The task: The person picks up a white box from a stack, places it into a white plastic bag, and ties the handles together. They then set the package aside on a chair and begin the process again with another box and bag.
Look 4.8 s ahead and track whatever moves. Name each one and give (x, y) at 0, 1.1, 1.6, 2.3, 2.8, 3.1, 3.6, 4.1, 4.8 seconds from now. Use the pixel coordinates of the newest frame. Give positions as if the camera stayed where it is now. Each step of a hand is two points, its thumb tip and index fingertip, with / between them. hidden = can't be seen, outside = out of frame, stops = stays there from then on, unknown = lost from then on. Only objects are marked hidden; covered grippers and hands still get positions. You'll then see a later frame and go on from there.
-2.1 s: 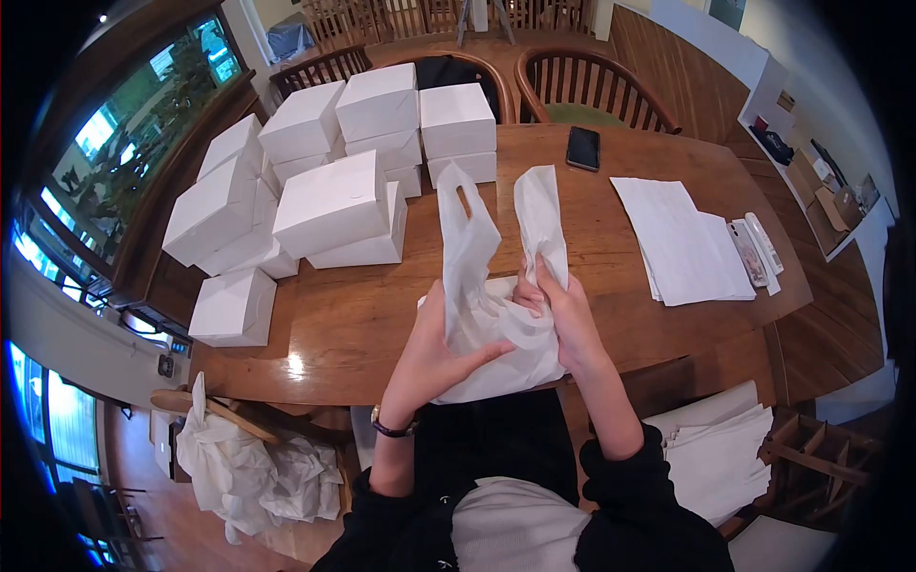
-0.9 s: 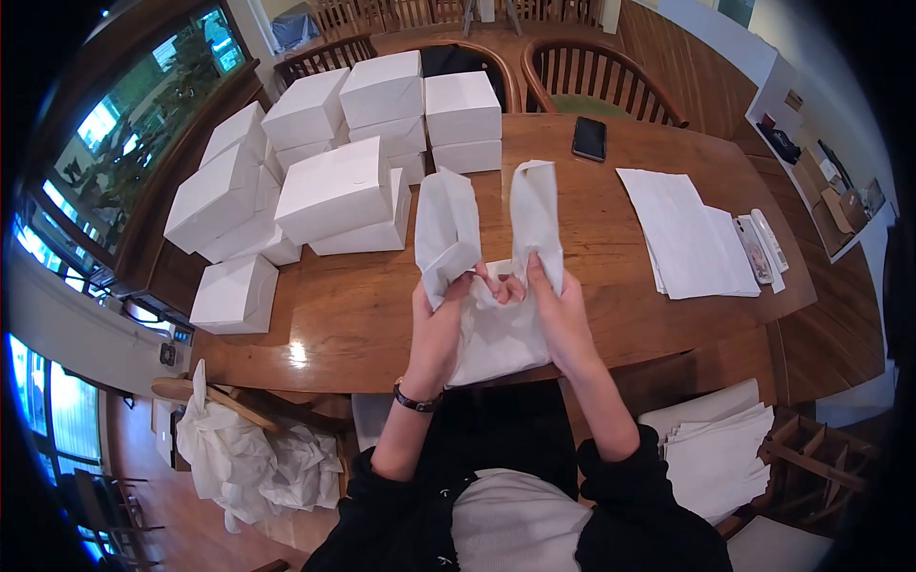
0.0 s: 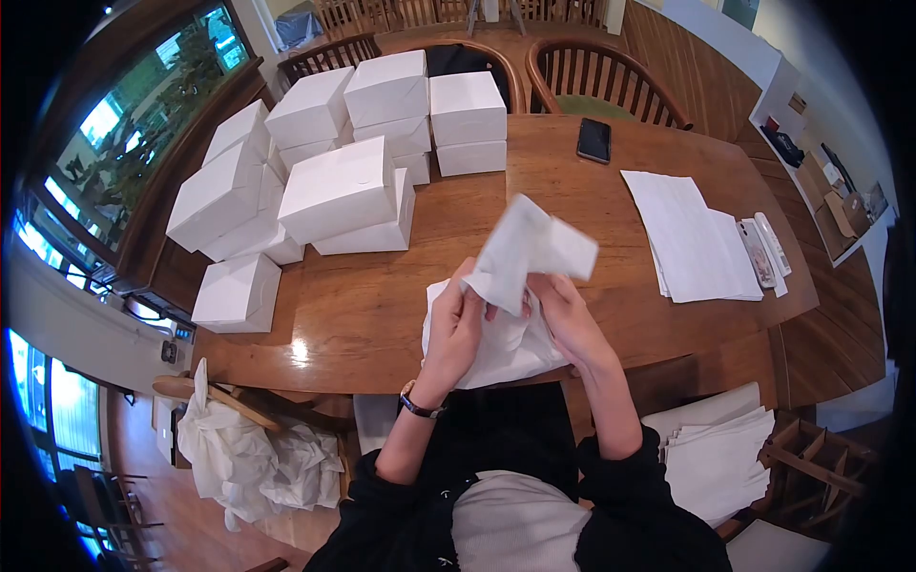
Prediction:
left hand: (482, 282)/(499, 275) (515, 290)/(509, 240) (506, 316)/(476, 254) (513, 316)/(499, 281) (500, 306)/(501, 281) (493, 304)/(498, 282) (495, 310)/(506, 283) (478, 300)/(485, 273) (466, 270)/(459, 264)
right hand: (525, 271)/(510, 263) (520, 264)/(509, 288) (518, 262)/(504, 282) (519, 287)/(512, 284) (513, 327)/(501, 298) (517, 332)/(497, 303) (513, 299)/(524, 288) (507, 319)/(502, 299) (504, 353)/(487, 331)

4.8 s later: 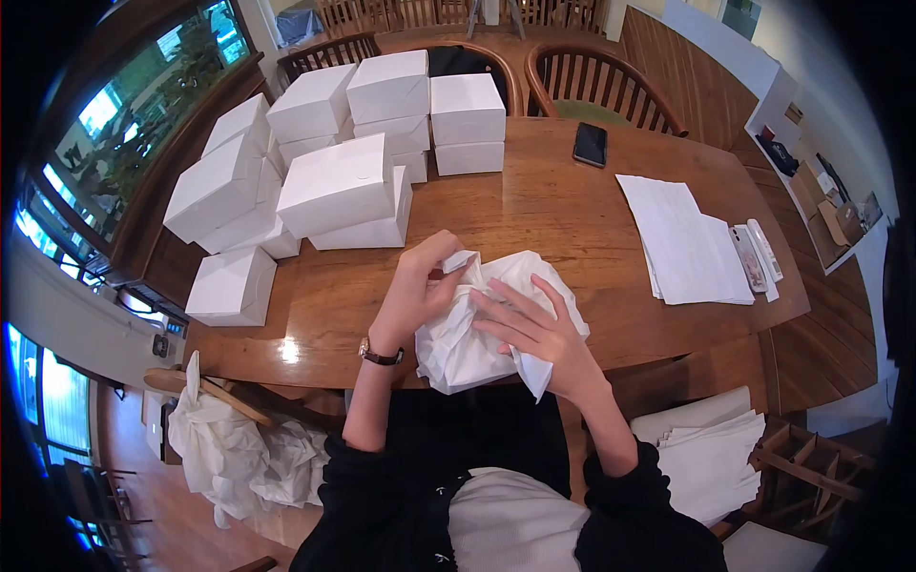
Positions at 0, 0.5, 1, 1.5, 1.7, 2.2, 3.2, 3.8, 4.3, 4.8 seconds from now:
white plastic bag with a box inside: (494, 317) (490, 313) (484, 312) (478, 310) (479, 308) (467, 308) (141, 536) (287, 545) (302, 531) (298, 528)
left hand: (464, 266)/(457, 260) (455, 244)/(454, 256) (436, 240)/(429, 249) (420, 233)/(406, 223) (439, 265)/(436, 241) (424, 291)/(429, 274) (194, 544)/outside (308, 525)/(302, 570) (334, 510)/(319, 554) (334, 511)/(313, 550)
right hand: (500, 348)/(483, 326) (500, 363)/(487, 334) (480, 389)/(460, 351) (472, 412)/(455, 353) (491, 386)/(475, 333) (506, 354)/(474, 320) (474, 329)/(479, 276) (457, 349)/(450, 298) unknown

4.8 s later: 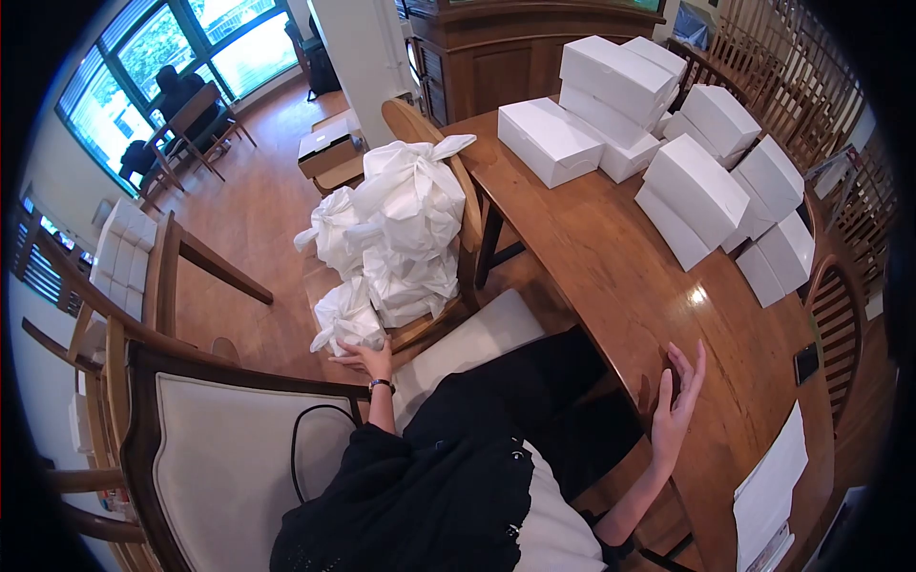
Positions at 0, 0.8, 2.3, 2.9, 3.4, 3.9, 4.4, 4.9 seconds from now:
white plastic bag with a box inside: (349, 316) (370, 325) stops
flat white plastic bag: hidden hidden outside outside outside (726, 514) (726, 405) (705, 374)
left hand: (387, 339)/(333, 340) (563, 244)/(570, 206) (655, 318)/(669, 295) (656, 318)/(668, 294) (655, 317)/(666, 295) (660, 317)/(669, 298) (656, 368)/(679, 310) (629, 324)/(656, 299)

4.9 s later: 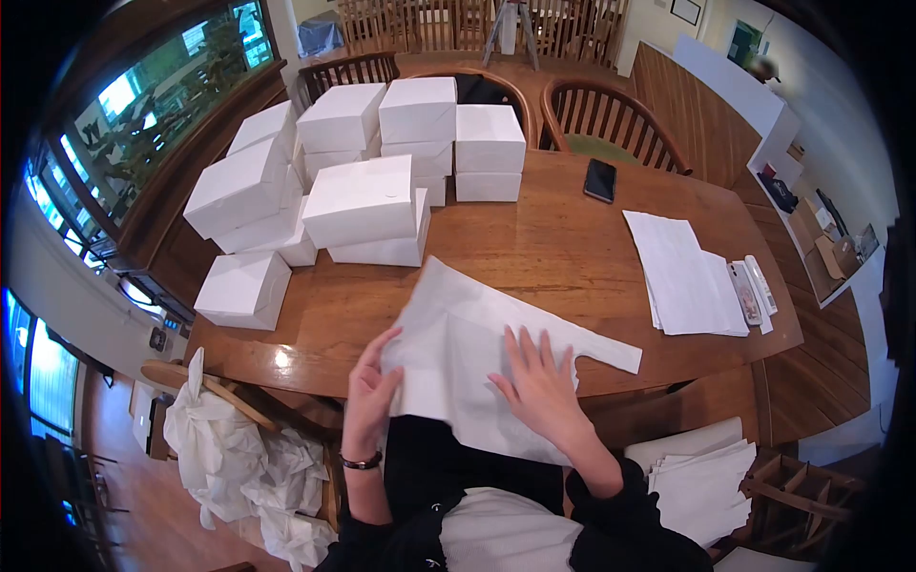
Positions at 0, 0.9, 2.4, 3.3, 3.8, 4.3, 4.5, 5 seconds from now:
flat white plastic bag: (479, 360) (502, 329) (488, 326) (485, 323) stops
left hand: (404, 374)/(403, 332) (464, 405)/(465, 370) (395, 407)/(414, 371) (402, 409)/(420, 375) (404, 409)/(421, 373) unknown
right hand: (493, 376)/(509, 332) (548, 414)/(540, 378) (607, 341)/(597, 323) (555, 286)/(558, 295) (598, 278)/(577, 294) (575, 331)/(570, 310) (573, 325)/(573, 304) (610, 301)/(613, 289)

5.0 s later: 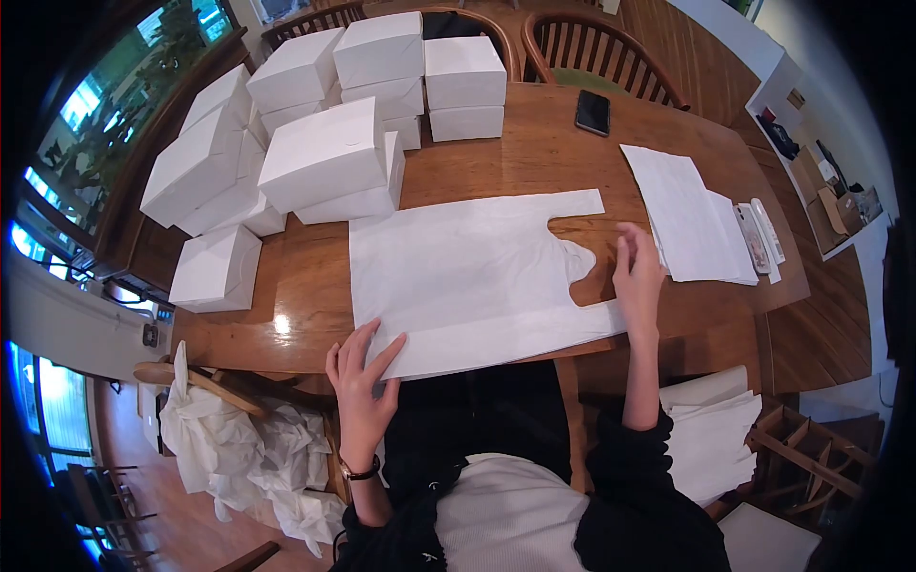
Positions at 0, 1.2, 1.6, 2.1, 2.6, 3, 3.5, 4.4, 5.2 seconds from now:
flat white plastic bag: (462, 286) (469, 328) (477, 315) (475, 312) (456, 299) (451, 293) (459, 291) (466, 283) (438, 289)
left hand: (389, 380)/(403, 341) (422, 297)/(406, 255) (417, 299)/(394, 251) (413, 286)/(377, 245) (386, 291)/(349, 250) (436, 392)/(445, 345) (405, 357)/(412, 334) (362, 366)/(363, 351) (359, 394)/(359, 370)
right hand: (614, 245)/(616, 231) (494, 268)/(503, 227) (545, 236)/(557, 205) (576, 219)/(585, 198) (625, 250)/(624, 255) (586, 333)/(591, 294) (584, 320)/(585, 296) (617, 297)/(614, 288) (622, 303)/(620, 273)

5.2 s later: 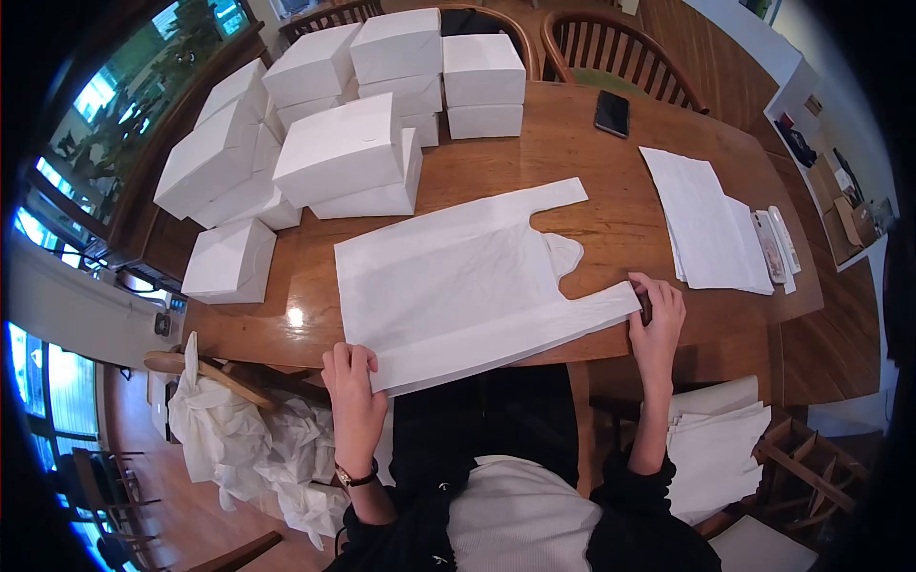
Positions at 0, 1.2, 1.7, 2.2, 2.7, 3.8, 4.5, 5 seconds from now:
flat white plastic bag: (451, 293) (358, 338) (339, 375) stops
white cardboard box: (338, 149) (338, 149) (338, 149) (338, 146) (339, 150) (423, 186) (498, 116) (479, 121)
left hand: (369, 391)/(370, 368) (441, 386)/(459, 342) (431, 386)/(447, 346) (436, 381)/(446, 338) (294, 221)/(274, 200) (349, 163)/(317, 108) (453, 136)/(408, 112) (463, 150)/(400, 107)
right hand: (637, 308)/(637, 278) (464, 270)/(447, 204) (373, 192)/(345, 140) (375, 184)/(353, 149) (397, 161)/(388, 126) (465, 149)/(453, 147) (557, 131)/(558, 127) (511, 168)/(573, 110)

